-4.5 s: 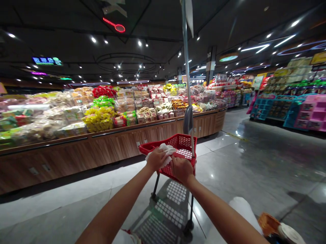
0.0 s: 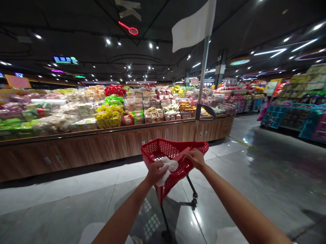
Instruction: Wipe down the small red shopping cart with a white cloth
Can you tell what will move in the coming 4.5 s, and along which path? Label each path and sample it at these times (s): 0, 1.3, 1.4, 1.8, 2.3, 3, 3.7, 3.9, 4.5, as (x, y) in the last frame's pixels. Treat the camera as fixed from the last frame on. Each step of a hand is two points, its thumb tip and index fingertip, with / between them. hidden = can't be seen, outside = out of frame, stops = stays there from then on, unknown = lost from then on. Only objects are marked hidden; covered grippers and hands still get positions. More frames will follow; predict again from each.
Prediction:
small red shopping cart: (171, 163) (167, 167) (167, 167) (166, 167) (166, 168) (165, 168) (163, 167) stops
white cloth: (166, 169) (188, 169) (184, 168) (178, 169) (171, 169) (170, 170) (171, 168) (170, 169) (173, 169)
left hand: (168, 167)/(169, 168) (192, 164)/(193, 161) (185, 163)/(186, 162) (178, 162)/(180, 164) (171, 164)/(172, 164) (170, 163)/(171, 166) (173, 164)/(175, 163) (170, 163)/(172, 163) (173, 163)/(173, 167)
right hand: (184, 153)/(183, 160) (194, 161)/(197, 166) (195, 161)/(198, 166) (195, 158)/(197, 164) (195, 159)/(197, 164) (195, 158)/(197, 163) (193, 157)/(196, 162) stops

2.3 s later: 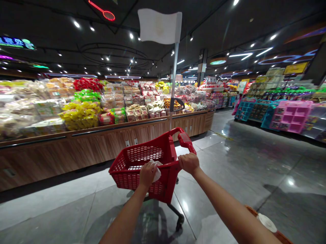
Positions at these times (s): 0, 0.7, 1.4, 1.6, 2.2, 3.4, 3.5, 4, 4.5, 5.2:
small red shopping cart: (149, 169) (148, 170) (146, 169) (145, 169) (144, 171) (138, 176) (137, 176) (137, 176) (135, 175) (140, 175)
white cloth: (155, 170) (154, 171) (156, 169) (154, 170) (157, 170) (157, 172) (164, 170) (149, 174) (160, 169) (138, 179)
left hand: (155, 165)/(157, 164) (154, 164)/(156, 167) (157, 164)/(159, 163) (154, 164)/(156, 163) (157, 163)/(157, 167) (155, 164)/(156, 167) (163, 162)/(163, 164) (150, 170)/(152, 167) (159, 166)/(161, 161) (138, 176)/(140, 175)
right hand: (179, 156)/(181, 161) (178, 155)/(181, 160) (177, 155)/(180, 160) (177, 154)/(180, 160) (175, 156)/(178, 161) (171, 156)/(174, 162) (171, 156)/(173, 161) (171, 157)/(174, 162) (169, 156)/(171, 160) (176, 153)/(179, 157)

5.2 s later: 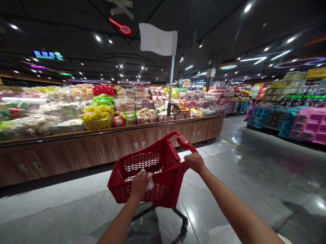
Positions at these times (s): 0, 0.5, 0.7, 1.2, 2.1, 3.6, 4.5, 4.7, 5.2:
small red shopping cart: (150, 176) (150, 175) (153, 174) (155, 170) (164, 170) (171, 166) (161, 171) (159, 172) (156, 174)
white cloth: (148, 180) (160, 177) (138, 184) (145, 185) (147, 188) (169, 192) (154, 174) (143, 171) (163, 177)
left hand: (148, 177)/(149, 176) (161, 176)/(162, 172) (137, 183)/(139, 179) (148, 182)/(149, 177) (147, 187)/(151, 181) (167, 195)/(172, 190) (156, 180)/(161, 174) (144, 174)/(149, 170) (165, 181)/(167, 177)
right hand: (185, 156)/(188, 161) (172, 168)/(172, 167) (175, 166)/(177, 166) (165, 174)/(161, 168) (163, 184)/(164, 186) (181, 199)/(175, 191) (166, 186)/(164, 183) (168, 183)/(168, 185) (169, 180)/(170, 181)

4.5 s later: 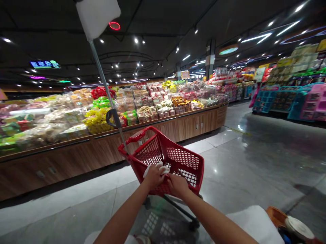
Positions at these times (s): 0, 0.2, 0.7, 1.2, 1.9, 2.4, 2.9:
small red shopping cart: (166, 166) (164, 168) (160, 169) (161, 170) (164, 169) (169, 167) (173, 165)
white cloth: (159, 169) (148, 168) (168, 172) (149, 170) (116, 168) (131, 172) (153, 167)
left hand: (162, 175)/(166, 169) (149, 171)/(154, 167) (170, 176)/(172, 172) unknown
right hand: (171, 180)/(169, 177) (173, 178)/(174, 179) (174, 174)/(175, 175) (174, 173)/(176, 177) (182, 168)/(183, 171) (144, 167)/(140, 163) (161, 166)/(164, 171)

